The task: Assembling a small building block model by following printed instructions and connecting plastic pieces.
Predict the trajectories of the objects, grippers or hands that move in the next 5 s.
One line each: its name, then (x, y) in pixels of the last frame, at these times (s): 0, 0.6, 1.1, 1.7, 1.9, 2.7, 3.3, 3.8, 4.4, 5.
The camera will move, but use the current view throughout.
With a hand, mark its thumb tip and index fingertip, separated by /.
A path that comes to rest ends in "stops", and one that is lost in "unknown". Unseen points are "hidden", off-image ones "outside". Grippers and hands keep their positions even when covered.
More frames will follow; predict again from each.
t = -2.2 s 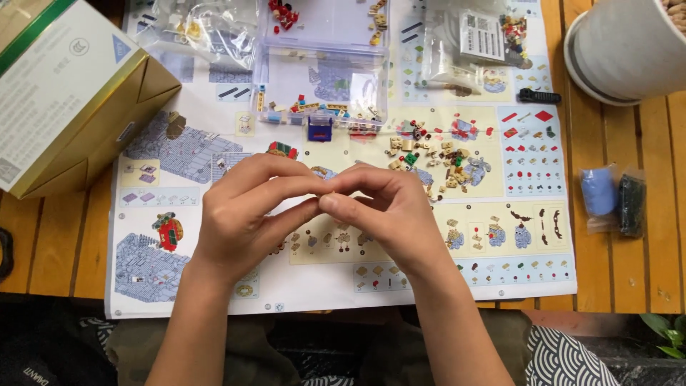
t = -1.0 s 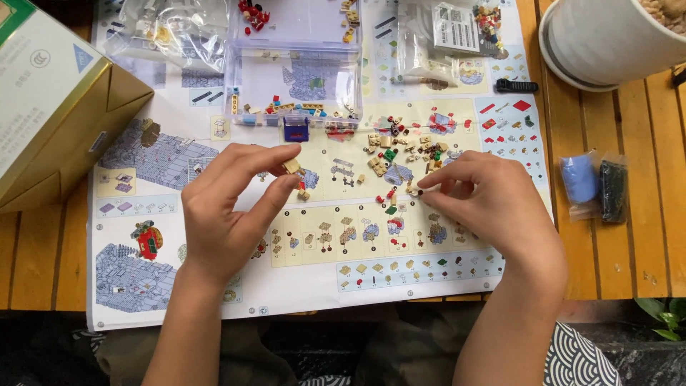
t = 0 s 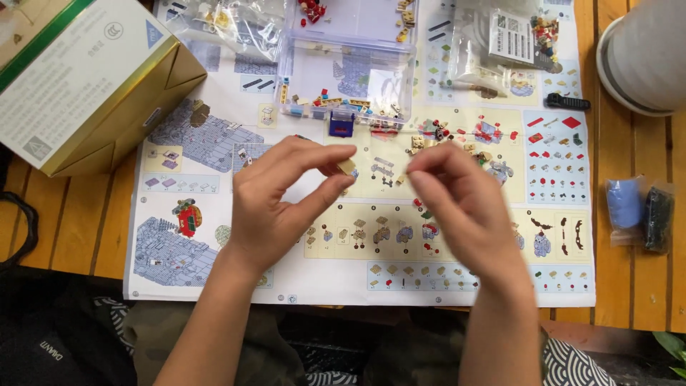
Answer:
small tan block assembly: (346, 166) (358, 179) (360, 183) (364, 186) (364, 187) (350, 180) (342, 168) (349, 181) (353, 179) (359, 172)
tiny dark brown block piece: (406, 174) (385, 178) (369, 182) hidden hidden hidden hidden hidden (358, 172) (365, 171)
left hand: (351, 176)/(349, 150) (349, 186)/(357, 160) (352, 186)/(359, 162) (356, 193)/(367, 169) (356, 192)/(368, 170) (354, 188)/(353, 167) (342, 178)/(348, 157) (350, 185)/(350, 168) (348, 182)/(348, 164) (349, 176)/(350, 166)
right hand: (417, 178)/(409, 178) (378, 175)/(368, 177) (373, 181)/(365, 182) (374, 186)/(368, 190) (376, 186)/(367, 193) (374, 177)/(359, 176) (353, 180)/(351, 162) (355, 188)/(348, 177) (358, 185)/(356, 176) (364, 180)/(366, 174)

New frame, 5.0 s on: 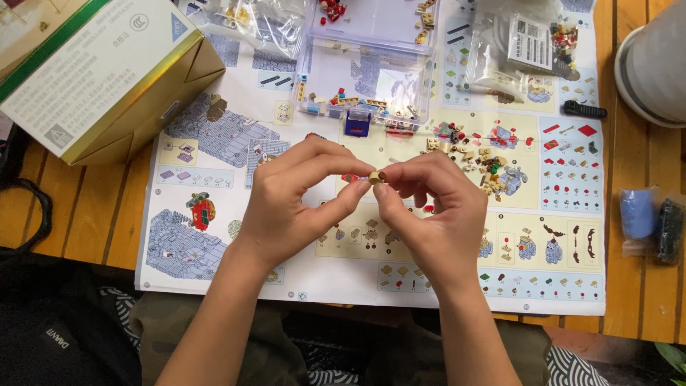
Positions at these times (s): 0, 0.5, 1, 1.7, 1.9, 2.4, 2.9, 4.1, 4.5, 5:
small tan block assembly: (375, 177) (377, 180) (372, 178) (367, 174) (363, 169) (361, 177) (361, 174) (356, 172) (335, 161) (337, 171)
tiny dark brown block piece: (382, 176) (382, 181) (379, 178) (373, 174) (367, 166) (365, 175) (365, 172) (360, 171) (338, 160) (343, 170)
left hand: (366, 180)/(367, 171) (364, 185)/(366, 181) (361, 183)/(362, 180) (357, 180)/(356, 175) (353, 174)/(355, 172) (353, 185)/(355, 181) (355, 179)/(360, 177) (358, 180)/(353, 178) (336, 164)/(334, 163) (335, 173)/(333, 176)
right hand: (380, 185)/(382, 179) (385, 187)/(385, 182) (383, 183)/(379, 179) (376, 180)/(372, 176) (368, 179)/(375, 168) (367, 187)/(374, 178) (367, 182)/(372, 175) (371, 185)/(367, 171) (455, 159)/(450, 146) (494, 184)/(484, 177)

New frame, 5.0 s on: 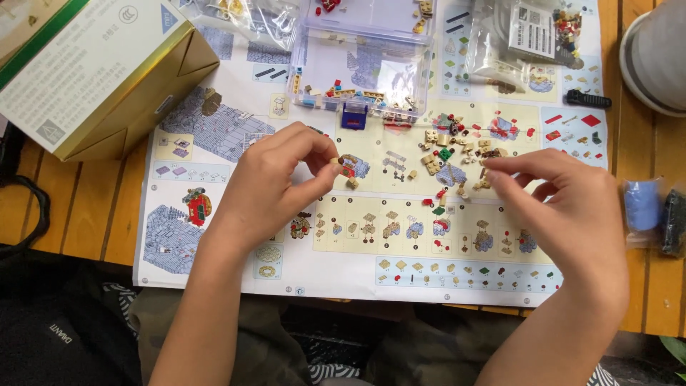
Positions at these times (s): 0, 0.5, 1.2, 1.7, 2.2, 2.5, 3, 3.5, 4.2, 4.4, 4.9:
small tan block assembly: (352, 183) (352, 183) (352, 183) (359, 186) (345, 175) (366, 172) (379, 166) (373, 159) (372, 159) (370, 162) (372, 172)
tiny tan block piece: (462, 192) (462, 192) (462, 192) (462, 192) (462, 192) (457, 186) (383, 160) (382, 159) hidden hidden hidden
left hand: (333, 165)/(331, 167) (330, 174)/(327, 175) (340, 183)/(351, 160) (352, 188)/(353, 181) (340, 185)/(342, 176) (356, 182)/(352, 177) (373, 179)/(366, 171) (363, 165)/(365, 159) (364, 165)/(367, 163) (364, 165)/(367, 166) (371, 172)/(368, 165)
right hand: (495, 175)/(485, 168) (495, 182)/(489, 177) (526, 175)/(517, 164) (517, 172)/(508, 155) (475, 196)/(470, 193) (463, 187)/(463, 192) (392, 160)/(385, 155) (391, 157)/(383, 154) (386, 157)/(379, 152) (382, 160)/(375, 155) (382, 166)/(359, 163)

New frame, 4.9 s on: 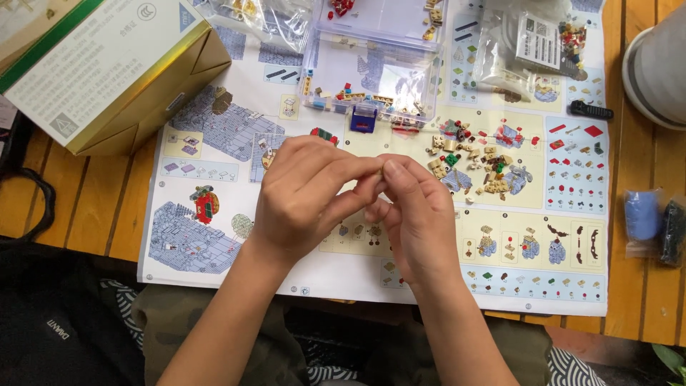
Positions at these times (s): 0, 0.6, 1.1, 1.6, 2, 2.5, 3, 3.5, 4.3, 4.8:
small tan block assembly: (382, 172) (378, 168) (374, 165) (371, 163) (379, 174) (379, 180) (379, 185) (385, 175) (389, 167) (387, 164)
tiny dark brown block piece: hidden hidden hidden hidden hidden hidden (459, 154) (456, 153) (395, 161) (394, 164)
left hand: (381, 172)/(379, 165) (378, 166)/(379, 158) (374, 169)/(382, 163) (369, 165)/(367, 159) (380, 177)/(371, 172) (378, 187)/(365, 193) (383, 186)/(370, 182) (384, 177)/(378, 175) (385, 175)/(380, 164) (384, 171)/(380, 161)
right hand: (390, 166)/(366, 164) (386, 168)/(366, 163) (383, 173)/(370, 166) (548, 178)/(532, 164) (529, 182)/(518, 169) (478, 167)/(468, 158) (467, 161)/(464, 156) (465, 161)/(458, 152) (409, 158)/(396, 158) (404, 163)/(398, 156)

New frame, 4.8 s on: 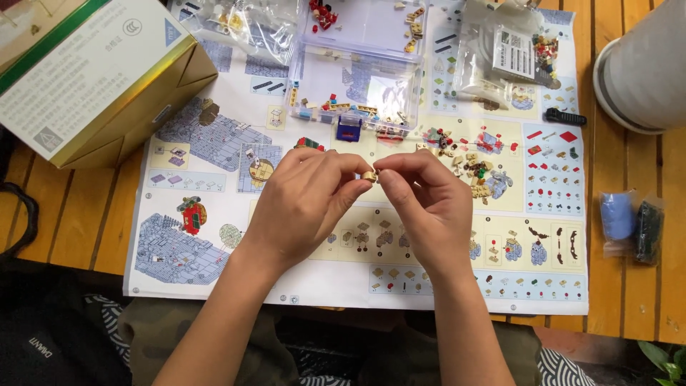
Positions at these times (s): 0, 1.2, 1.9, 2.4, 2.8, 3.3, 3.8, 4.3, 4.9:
small tan block assembly: (369, 176) hidden (363, 183) (368, 183) (374, 181) (377, 181) (376, 188) (371, 188) (364, 187)
left hand: (366, 183)/(362, 172) (350, 186)/(348, 186) (361, 189)/(356, 185) (368, 189)/(361, 183) (374, 184)/(364, 180) (371, 178)/(369, 178) (369, 184)/(368, 183) (348, 180)/(358, 171) (351, 185)/(363, 176)
right hand: (385, 174)/(380, 167) (509, 181)/(508, 181) (472, 173)/(464, 167) (452, 164)/(448, 165) (391, 181)/(383, 176) (384, 180)/(381, 172) (379, 184)/(370, 185) (362, 185)/(353, 189) (370, 188)/(359, 198)

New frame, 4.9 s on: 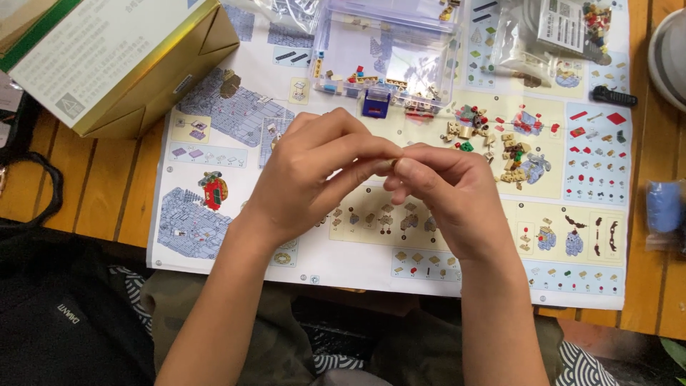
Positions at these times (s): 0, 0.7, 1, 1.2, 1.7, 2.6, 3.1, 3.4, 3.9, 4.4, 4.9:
small tan block assembly: hidden hidden hidden hidden hidden hidden (373, 140) (371, 140) (346, 149) (339, 148) (345, 148)
small tan block assembly: (393, 164) (388, 160) (386, 158) (398, 150) (415, 145) (398, 146) (395, 147) (390, 147) (386, 153) (381, 154) (381, 156)
left hand: (380, 160)/(394, 151) (378, 156)/(388, 155) (372, 154)/(400, 136) (361, 147)/(378, 101) (355, 153)/(363, 143) (364, 144)/(385, 128) (365, 151)/(380, 120) (366, 151)/(377, 127) (351, 158)/(342, 144) (338, 150)/(339, 147) (348, 150)/(346, 144)
right hand: (399, 165)/(386, 176) (394, 161)/(382, 173) (392, 164)/(382, 146) (400, 160)/(394, 140) (413, 150)/(427, 152) (404, 152)/(394, 131) (400, 154)/(394, 133) (396, 153)/(392, 139) (390, 158)/(380, 134) (380, 163)/(384, 152) (380, 163)/(385, 155)

